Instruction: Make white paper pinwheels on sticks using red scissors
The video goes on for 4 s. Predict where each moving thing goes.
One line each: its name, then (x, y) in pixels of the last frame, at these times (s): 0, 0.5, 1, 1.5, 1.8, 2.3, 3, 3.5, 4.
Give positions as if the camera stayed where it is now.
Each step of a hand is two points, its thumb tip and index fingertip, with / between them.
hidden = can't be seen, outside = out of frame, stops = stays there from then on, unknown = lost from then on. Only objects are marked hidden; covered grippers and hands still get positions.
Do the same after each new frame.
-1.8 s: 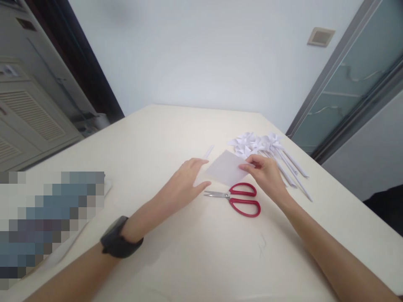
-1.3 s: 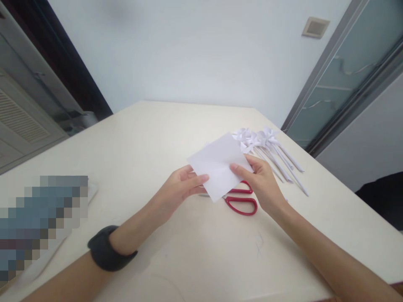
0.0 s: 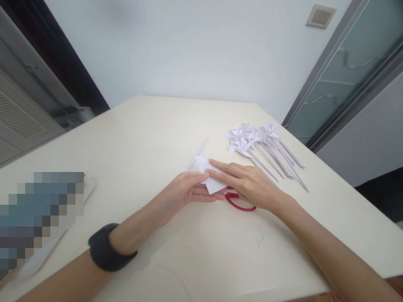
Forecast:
white paper square: (211, 176) (218, 177) (223, 175) (224, 175) (225, 174) (225, 176) (213, 160) (204, 174) (218, 196)
left hand: (212, 173)/(219, 184) (220, 182)/(222, 197) (220, 194)/(222, 211) (221, 197)/(222, 208) (223, 195)/(224, 207) (212, 184)/(212, 200) (203, 174)/(207, 188) (210, 180)/(213, 173) (216, 197)/(211, 203)
right hand: (229, 182)/(209, 172) (216, 185)/(219, 181) (221, 180)/(229, 184) (221, 179)/(230, 183) (221, 179)/(228, 182) (226, 170)/(234, 179) (231, 165)/(236, 182) (226, 176)/(239, 190) (215, 186)/(227, 191)

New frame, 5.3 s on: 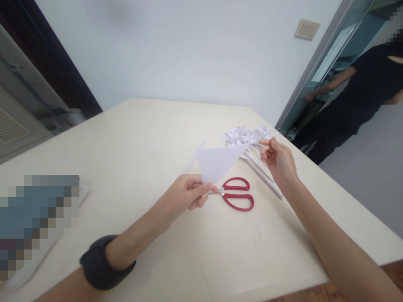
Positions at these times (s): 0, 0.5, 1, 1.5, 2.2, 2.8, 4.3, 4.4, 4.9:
white paper square: (217, 163) (204, 191) (214, 182) (223, 190) (216, 183) (216, 187) (215, 183) (213, 186) (215, 206)
left hand: (217, 184)/(219, 196) (203, 172)/(210, 163) (215, 182)/(218, 184) (205, 175)/(219, 176) (207, 173)/(215, 172) (213, 183)/(213, 183) (208, 179)/(206, 182) (209, 179)/(205, 183) (215, 189)/(212, 189)
right hand: (260, 140)/(249, 150) (222, 183)/(215, 189) (218, 179)/(217, 178) (229, 180)/(216, 179) (224, 175)/(223, 182) (223, 179)/(223, 184) (229, 177)/(227, 181) (228, 178)/(229, 183) (217, 185)/(230, 201)

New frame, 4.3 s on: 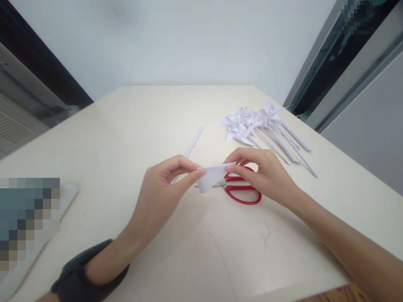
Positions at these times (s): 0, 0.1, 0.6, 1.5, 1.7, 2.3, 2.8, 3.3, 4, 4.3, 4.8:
white paper square: (213, 175) (210, 179) (214, 204) (227, 193) (224, 193) (218, 176) (210, 184) (219, 189) (214, 181) (213, 180) (215, 177)
left hand: (204, 171)/(202, 176) (205, 172)/(201, 177) (213, 183)/(210, 183) (215, 182)/(215, 197) (211, 179)/(206, 199) (208, 176)/(205, 194) (212, 179)/(211, 185) (215, 185)/(217, 193) (209, 174)/(211, 177) (221, 188)/(222, 168) (217, 177)/(222, 166)
right hand: (230, 168)/(228, 173) (229, 168)/(230, 175) (215, 179)/(233, 196) (218, 170)/(230, 191) (215, 178)/(233, 195) (223, 170)/(237, 184) (223, 179)/(228, 193) (231, 189)/(245, 198) (228, 186)/(229, 195) (224, 186)/(229, 194) (227, 177)/(230, 187)

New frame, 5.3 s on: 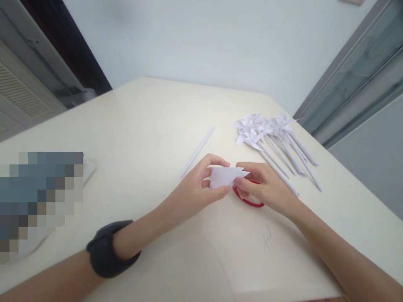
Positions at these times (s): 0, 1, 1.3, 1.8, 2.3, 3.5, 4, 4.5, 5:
white paper square: (225, 177) (230, 185) (232, 184) (235, 176) (230, 179) (222, 174) (219, 172) (209, 170) (209, 175)
left hand: (232, 183)/(231, 168) (224, 177)/(227, 166) (223, 172)/(230, 171) (215, 171)/(232, 169) (220, 173)/(223, 174) (219, 163)/(218, 172) (231, 177)/(232, 166) (217, 168)/(222, 165) (216, 171)/(218, 169)
right hand: (238, 182)/(239, 189) (235, 176)/(238, 179) (239, 172)/(232, 170) (243, 167)/(240, 168) (236, 173)/(238, 181) (240, 168)/(236, 171) (240, 166)/(244, 176) (231, 183)/(226, 174) (235, 179)/(225, 184)

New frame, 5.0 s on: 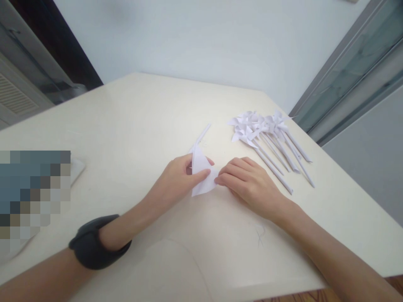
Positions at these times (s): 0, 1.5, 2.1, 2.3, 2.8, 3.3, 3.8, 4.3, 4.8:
white paper square: (203, 173) (187, 120) (182, 99) (178, 99) (189, 115) (189, 114) (190, 114) (188, 115) (196, 124)
red-handled scissors: hidden (234, 170) (231, 179) (236, 170) (227, 180) (227, 179) (226, 177) stops
left hand: (210, 169)/(213, 166) (180, 130)/(178, 136) (166, 123)/(158, 134) (166, 124)/(155, 137) (178, 131)/(166, 147) (177, 131)/(165, 148) (177, 131)/(165, 149) (177, 132)/(164, 148) (184, 139)/(171, 155)
right hand: (229, 177)/(219, 182) (235, 175)/(236, 172) (232, 183)/(211, 190) (240, 172)/(215, 187) (227, 180)/(210, 196) (230, 178)/(208, 197) (233, 175)/(209, 200) (222, 176)/(227, 207) (218, 174)/(235, 195)

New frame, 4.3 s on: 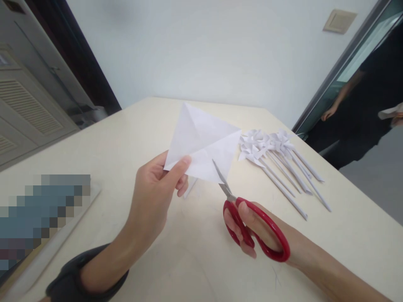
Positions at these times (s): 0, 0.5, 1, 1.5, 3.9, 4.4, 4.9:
white paper square: (202, 145) (209, 153) (214, 159) (218, 163) (199, 155) (197, 155) (201, 158)
red-handled scissors: (239, 208) (240, 206) (241, 205) (243, 204) (246, 212) (248, 212) (244, 212)
left hand: (192, 161)/(179, 178) (197, 167)/(185, 183) (203, 172)/(187, 190) (208, 173)/(192, 192) (209, 178)/(185, 204) (209, 177)/(182, 202) unknown
right hand: (236, 206)/(242, 239) (232, 205)/(249, 226) (233, 201)/(251, 225) (234, 198)/(252, 224) (246, 216)/(253, 233) (248, 217)/(244, 240) (241, 213)/(245, 242)

